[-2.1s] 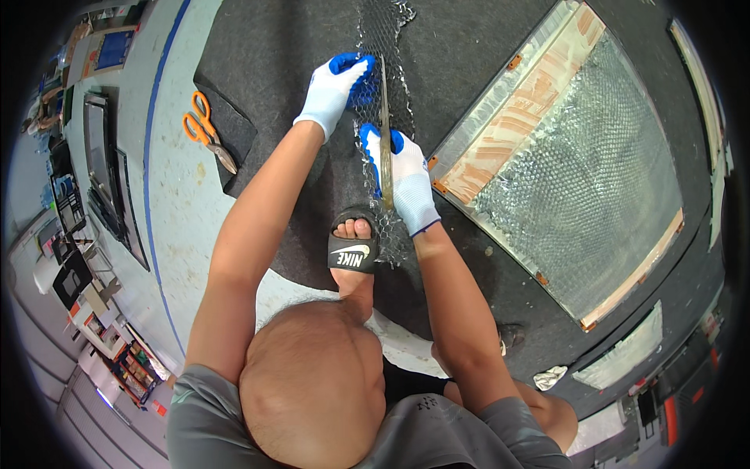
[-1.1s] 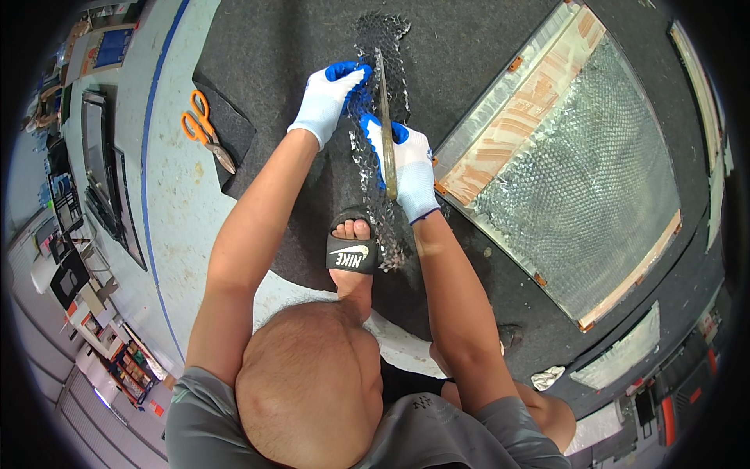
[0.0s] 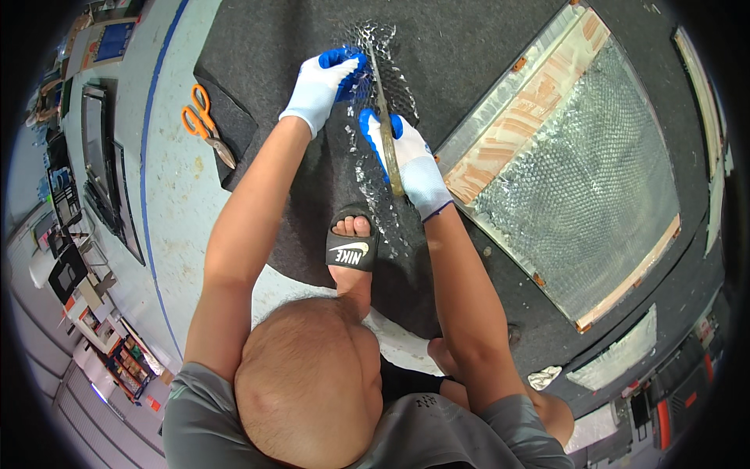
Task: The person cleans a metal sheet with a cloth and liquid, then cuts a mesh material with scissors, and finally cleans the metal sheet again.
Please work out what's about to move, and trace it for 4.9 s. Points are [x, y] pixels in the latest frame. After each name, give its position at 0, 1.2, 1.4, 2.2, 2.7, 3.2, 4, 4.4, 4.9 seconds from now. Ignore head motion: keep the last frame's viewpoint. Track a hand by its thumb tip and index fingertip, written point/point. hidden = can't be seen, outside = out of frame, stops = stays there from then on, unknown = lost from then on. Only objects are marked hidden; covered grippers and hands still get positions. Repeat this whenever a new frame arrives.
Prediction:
large scissors with olive-brown handles: [384, 122] [388, 116] [393, 115] [400, 234] [427, 303] stops
honeycomb mesh strip: [363, 143] [348, 163] [352, 171] [340, 131] [484, 192] [526, 112] [519, 83] stops
honeycomb mesh strip: hidden [411, 124] [415, 129] [427, 105] stops
left hand: [350, 60]/[355, 57] [346, 73]/[349, 70] [354, 82]/[357, 79] [331, 22]/[338, 16] [524, 158]/[532, 126] [449, 197]/[451, 188] [420, 172]/[420, 161] [429, 174]/[423, 162] [442, 176]/[434, 167]
right hand: [362, 120]/[375, 136] [367, 111]/[366, 135] [368, 110]/[366, 131] [396, 269]/[421, 236] [580, 141]/[575, 119] [628, 56]/[623, 52] [585, 19]/[590, 15] [578, 15]/[588, 13] [571, 16]/[580, 12]

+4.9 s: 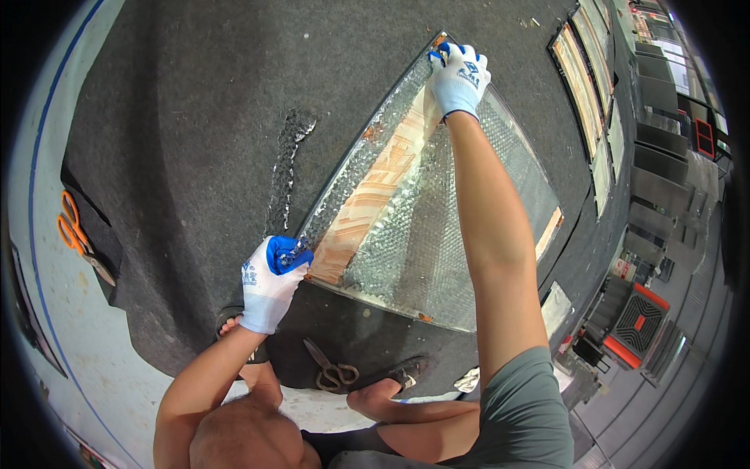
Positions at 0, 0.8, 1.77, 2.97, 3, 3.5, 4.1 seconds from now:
honeycomb mesh strip: [373, 148] [369, 155] [376, 159] [361, 155] stops
left hand: [305, 261]/[296, 253] [298, 247]/[289, 241] [325, 267]/[319, 258] [295, 241]/[285, 237] [294, 239]/[285, 235] [296, 247]/[293, 234] [288, 265]/[284, 248]
right hand: [432, 54]/[442, 47] [405, 88]/[428, 70] [387, 139]/[387, 125] [349, 173]/[364, 153] [348, 175]/[363, 154] [351, 185]/[364, 159] [317, 227]/[331, 199]

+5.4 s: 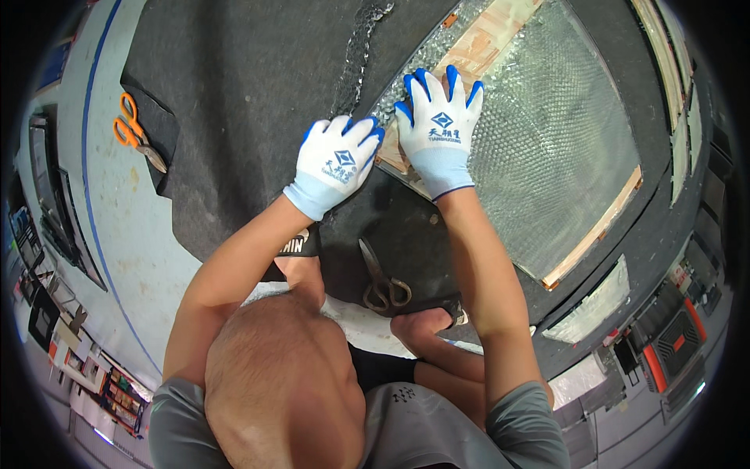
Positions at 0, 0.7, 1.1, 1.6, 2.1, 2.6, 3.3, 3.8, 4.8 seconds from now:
honeycomb mesh strip: [438, 47] [486, 18] [486, 18] [486, 18] hidden hidden hidden hidden hidden
honeycomb mesh strip: [352, 82] [347, 91] [389, 87] [572, 232] [579, 229] [581, 215] [582, 214] [580, 218] [582, 222]
left hand: [371, 155]/[381, 132] [347, 112]/[326, 90] [364, 135]/[372, 114] [532, 141]/[527, 127] [638, 152]/[635, 146] [626, 151]/[628, 146] [619, 163]/[624, 148] [612, 178]/[623, 157] [608, 194]/[617, 181]
right hand: [400, 105]/[413, 78] [396, 90]/[411, 65] [480, 8]/[474, 3] [609, 304]/[609, 289] [530, 305]/[531, 296] [549, 285]/[549, 277] [554, 277]/[553, 271] [546, 276]/[546, 272] [542, 274]/[549, 270]

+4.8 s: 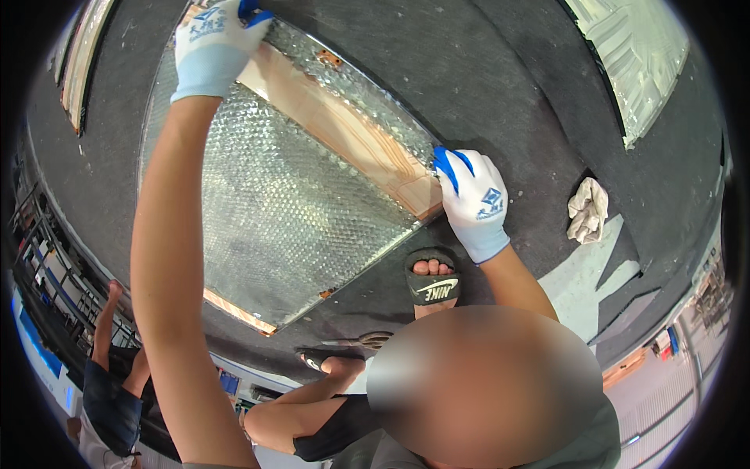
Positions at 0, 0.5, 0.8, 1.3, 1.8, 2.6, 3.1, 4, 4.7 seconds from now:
honeycomb mesh strip: [337, 77] [338, 76] [339, 77] [343, 81] [333, 72] [322, 65] stops
SUS 304 steel sheet with one glue-coated side: [633, 47] [633, 47] [633, 47] [633, 47] [633, 47] [633, 47] [633, 47] hidden [678, 133]
left hand: [271, 22]/[246, 6] [302, 57]/[254, 16] [308, 53]/[260, 20] [320, 58]/[259, 11] [314, 55]/[268, 16] [274, 27]/[242, 16] [243, 19]/[225, 12] [302, 178]/[284, 140] [560, 171]/[581, 163]
right hand: [444, 174]/[443, 153] [434, 168]/[444, 161] [439, 168]/[449, 161] [441, 169]/[450, 158] [353, 157]/[357, 94] [382, 182]/[395, 109] [371, 179]/[385, 118] [590, 57]/[593, 39] [590, 222]/[621, 203]

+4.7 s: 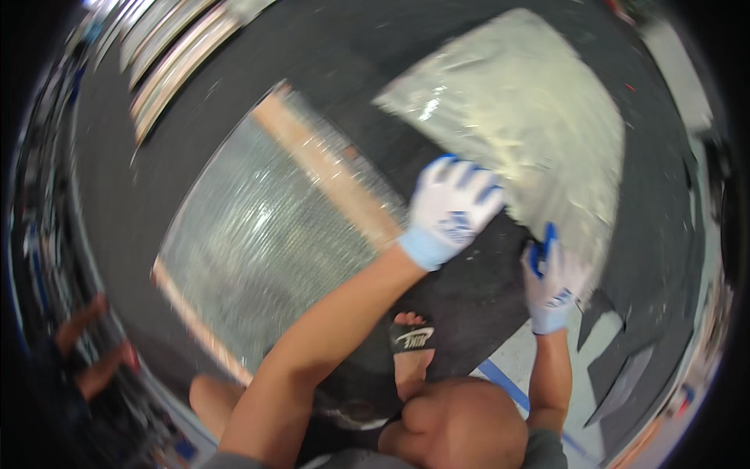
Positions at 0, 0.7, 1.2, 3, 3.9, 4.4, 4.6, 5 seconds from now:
SUS 304 steel sheet with one glue-coated side: [527, 135] [501, 131] [592, 77] [175, 302] [238, 273] stops
left hand: [485, 205]/[495, 194] [505, 253]/[504, 247] [422, 275]/[410, 260] [93, 336]/[95, 323] [140, 377]/[144, 375] [146, 375]/[153, 375] stops
right hand: [533, 255]/[549, 227] [561, 237]/[575, 213] unknown

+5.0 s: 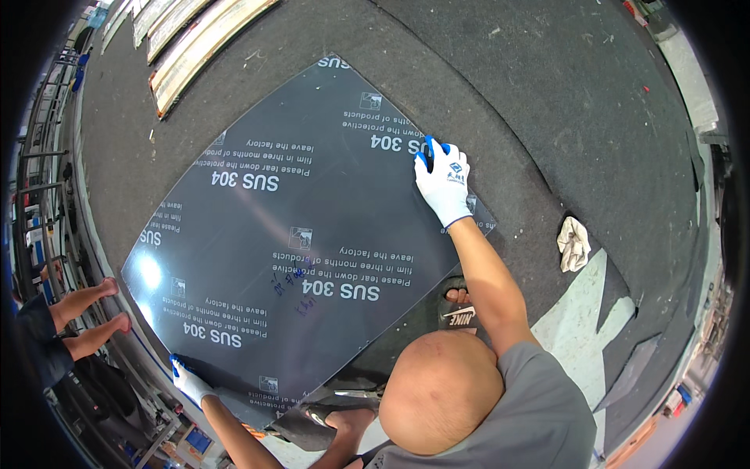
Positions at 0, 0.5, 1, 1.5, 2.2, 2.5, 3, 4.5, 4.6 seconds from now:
SUS 304 steel sheet with one glue-coated side: [301, 237] [298, 238] [300, 236] [297, 237] [298, 232] [305, 230] [295, 240] [245, 322] [244, 323]
left hand: [171, 356]/[177, 358] [167, 354]/[178, 358] [169, 349]/[176, 347] [169, 348]/[176, 348] [179, 339]/[186, 339] [194, 331]/[197, 329] [216, 340]/[217, 342] [257, 346]/[257, 342] [257, 346]/[256, 343]
right hand: [418, 159]/[430, 139] [417, 160]/[426, 141] [417, 176]/[433, 152] [457, 221]/[483, 194] [418, 181]/[446, 149] [402, 166]/[428, 128] [226, 165]/[222, 130] [177, 259]/[163, 226] [177, 263]/[164, 228]

